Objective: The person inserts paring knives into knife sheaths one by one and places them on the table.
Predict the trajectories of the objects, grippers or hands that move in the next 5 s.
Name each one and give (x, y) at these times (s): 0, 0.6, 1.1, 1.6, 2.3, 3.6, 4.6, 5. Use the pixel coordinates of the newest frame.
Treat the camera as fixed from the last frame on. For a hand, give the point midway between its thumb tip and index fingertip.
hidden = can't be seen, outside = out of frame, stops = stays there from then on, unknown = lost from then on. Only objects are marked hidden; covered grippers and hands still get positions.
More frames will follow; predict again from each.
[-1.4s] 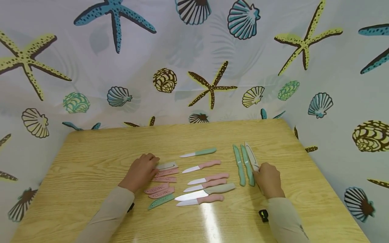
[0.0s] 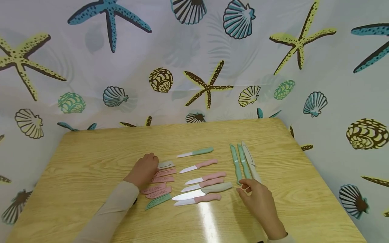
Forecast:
beige-handled knife: (202, 192) (202, 192) (202, 192) (202, 192) (205, 190) (216, 175) (218, 175) (210, 178)
beige knife sheath: (164, 165) (162, 160) (167, 163) (169, 167) (169, 170) (172, 169) (174, 172) (182, 176)
left hand: (160, 165) (159, 160) (163, 164) (165, 168) (167, 169) (169, 167) (170, 170) (177, 176)
right hand: (237, 183) (230, 184) (215, 185) (210, 188) (215, 186) (224, 174) (226, 174) (219, 176)

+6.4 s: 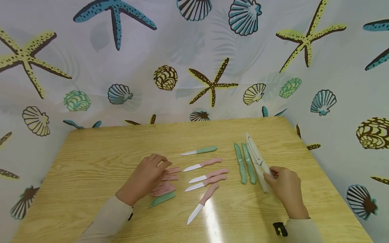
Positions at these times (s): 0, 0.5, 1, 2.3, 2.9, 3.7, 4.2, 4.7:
beige knife sheath: (253, 148) (263, 154) stops
pink knife sheath: (171, 171) (171, 171) (171, 171) (173, 170) (174, 169) (174, 171) (175, 179) (176, 182)
left hand: (171, 166) (166, 166) (168, 167) (172, 166) (170, 165) (175, 170) (177, 179) (176, 181)
right hand: (262, 169) (270, 175) (270, 174) (237, 180) (229, 187) (220, 172) (212, 164) unknown

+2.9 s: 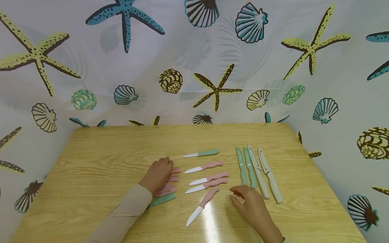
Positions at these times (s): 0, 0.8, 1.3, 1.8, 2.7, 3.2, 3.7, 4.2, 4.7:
pink-handled paring knife: (204, 167) (204, 167) (203, 167) (204, 168) (205, 169) (208, 166) (210, 178) (209, 181) (201, 184)
pink knife sheath: (175, 171) (175, 173) (176, 181) (177, 184) (178, 185) (178, 180) (179, 178) (179, 179) (187, 183)
left hand: (172, 167) (177, 172) (178, 181) (177, 183) (179, 183) (177, 179) (177, 176) (178, 176) (186, 180)
right hand: (230, 191) (221, 176) (214, 167) unknown

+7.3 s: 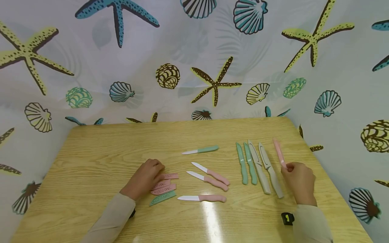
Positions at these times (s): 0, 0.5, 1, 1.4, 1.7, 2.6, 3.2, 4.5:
pink knife sheath: (278, 150) (274, 157) stops
pink knife sheath: (170, 176) (170, 176) (170, 176) (170, 176) (170, 175) (170, 171) (172, 162) (177, 175)
left hand: (168, 170) (168, 171) (168, 171) (170, 173) (170, 173) (168, 169) (171, 162) (177, 175)
right hand: (280, 165) (277, 171) (277, 171) (279, 164) (274, 163) (249, 180) (238, 175) (217, 172)

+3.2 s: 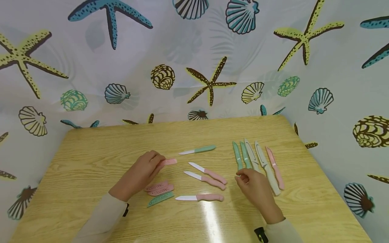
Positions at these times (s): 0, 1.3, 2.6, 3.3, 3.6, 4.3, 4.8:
pink-handled paring knife: (207, 171) (208, 171) (208, 172) (205, 178) (204, 180) (197, 181) (196, 183)
pink knife sheath: (168, 162) (174, 175) (173, 173) (174, 177) (176, 178) (185, 180) (185, 181)
left hand: (168, 162) (173, 175) (171, 173) (173, 174) (174, 176) (180, 178) (182, 177)
right hand: (234, 173) (213, 172) (212, 174) (212, 179) (210, 182) (204, 181) (204, 182)

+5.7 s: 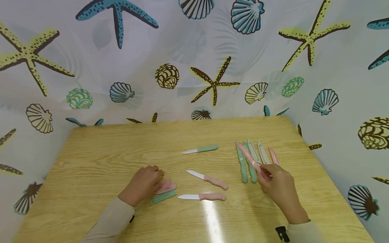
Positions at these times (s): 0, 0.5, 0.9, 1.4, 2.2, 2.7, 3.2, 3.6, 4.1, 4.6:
pink-handled paring knife: (256, 166) (286, 163) (290, 167) (289, 169) stops
pink-handled paring knife: (207, 179) (207, 179) (207, 179) (207, 179) (207, 179) (207, 179) (207, 179) (207, 179) (213, 173) (215, 179)
pink knife sheath: (245, 152) (279, 147) (283, 153) (282, 158) stops
pink knife sheath: (165, 183) (164, 181) (164, 181) (163, 178) (163, 177) (171, 168) (179, 167) stops
left hand: (165, 179) (164, 178) (164, 177) (163, 177) (161, 175) (171, 167) (178, 166) stops
right hand: (257, 168) (283, 166) (289, 171) (288, 174) (283, 167) (238, 168) (213, 179) (211, 179) (218, 175) (220, 181)

